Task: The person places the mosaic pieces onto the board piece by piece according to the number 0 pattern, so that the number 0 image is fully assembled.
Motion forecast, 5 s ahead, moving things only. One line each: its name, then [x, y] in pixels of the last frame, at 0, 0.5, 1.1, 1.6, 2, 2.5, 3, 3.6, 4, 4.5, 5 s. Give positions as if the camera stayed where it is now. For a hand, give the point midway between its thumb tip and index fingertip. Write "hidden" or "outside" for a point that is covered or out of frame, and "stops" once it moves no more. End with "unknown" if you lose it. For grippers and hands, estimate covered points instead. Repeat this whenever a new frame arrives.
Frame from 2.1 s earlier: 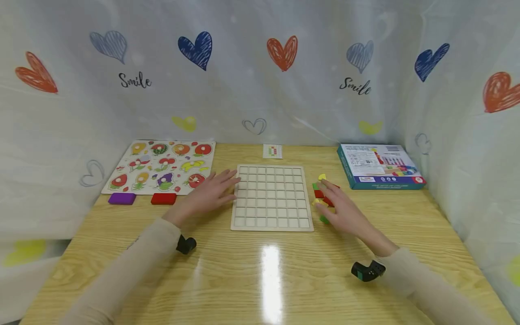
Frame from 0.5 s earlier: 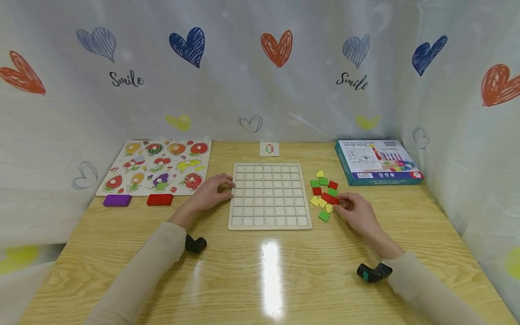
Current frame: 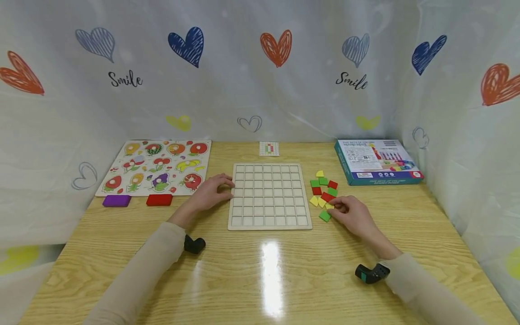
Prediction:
yellow quarter-circle mosaic piece: [329, 207] [335, 209] [338, 211] [337, 200] [310, 182] [268, 178] [257, 176] stops
right hand: [329, 208] [334, 209] [335, 212] [334, 200] [306, 184] [265, 178] [254, 176] stops

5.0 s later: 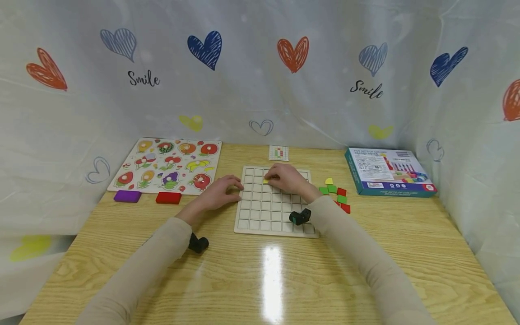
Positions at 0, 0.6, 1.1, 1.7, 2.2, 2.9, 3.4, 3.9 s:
right hand: [265, 181] [296, 174] [345, 192] [333, 210] [329, 210] [333, 205] [328, 211] [324, 205]

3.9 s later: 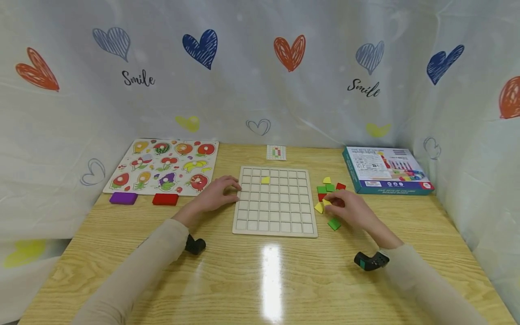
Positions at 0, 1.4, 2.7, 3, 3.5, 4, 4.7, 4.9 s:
yellow quarter-circle mosaic piece: [327, 203] [284, 180] stops
right hand: [322, 205] [280, 180] [280, 180] [280, 180] [300, 183] [343, 198] [343, 203] [343, 204]

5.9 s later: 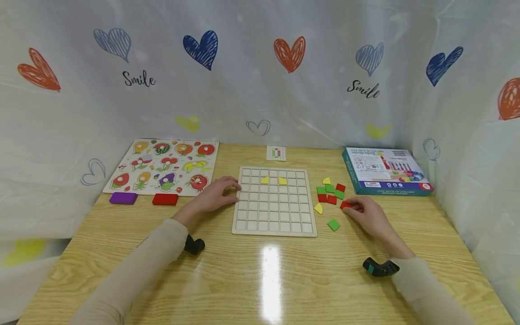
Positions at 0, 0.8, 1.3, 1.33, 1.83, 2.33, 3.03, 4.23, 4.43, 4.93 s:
red square mosaic piece: [345, 205] [318, 188] [289, 183] [288, 182] [275, 179] stops
right hand: [344, 206] [317, 190] [288, 183] [287, 182] [274, 178] [272, 179] [272, 179] [337, 189] [342, 196] [335, 200]

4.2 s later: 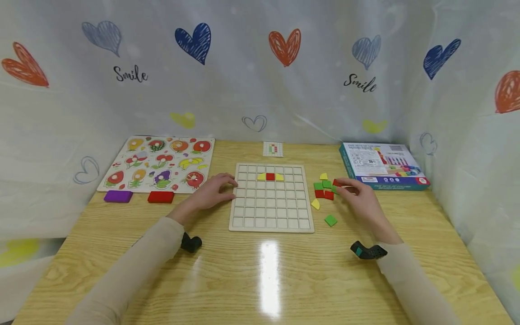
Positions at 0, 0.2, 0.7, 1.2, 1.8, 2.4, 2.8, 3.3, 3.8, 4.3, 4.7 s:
red square mosaic piece: [329, 195] [329, 195] [329, 195] [333, 200] [335, 203] [336, 200] [325, 191] [296, 184] [282, 185] stops
right hand: [334, 185] [338, 192] [332, 196] [335, 201] [333, 204] [335, 200] [322, 192] [294, 185] [282, 183] stops

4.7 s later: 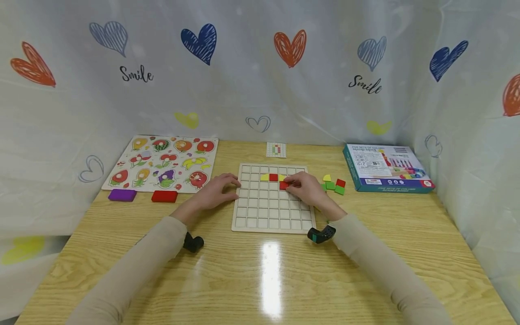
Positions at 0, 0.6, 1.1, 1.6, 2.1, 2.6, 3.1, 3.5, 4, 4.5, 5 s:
red square mosaic piece: [323, 195] [323, 195] [323, 195] [323, 195] [323, 195] [328, 198] [331, 200] stops
right hand: [283, 185] [282, 185] [282, 185] [307, 183] [325, 196] [331, 200] stops

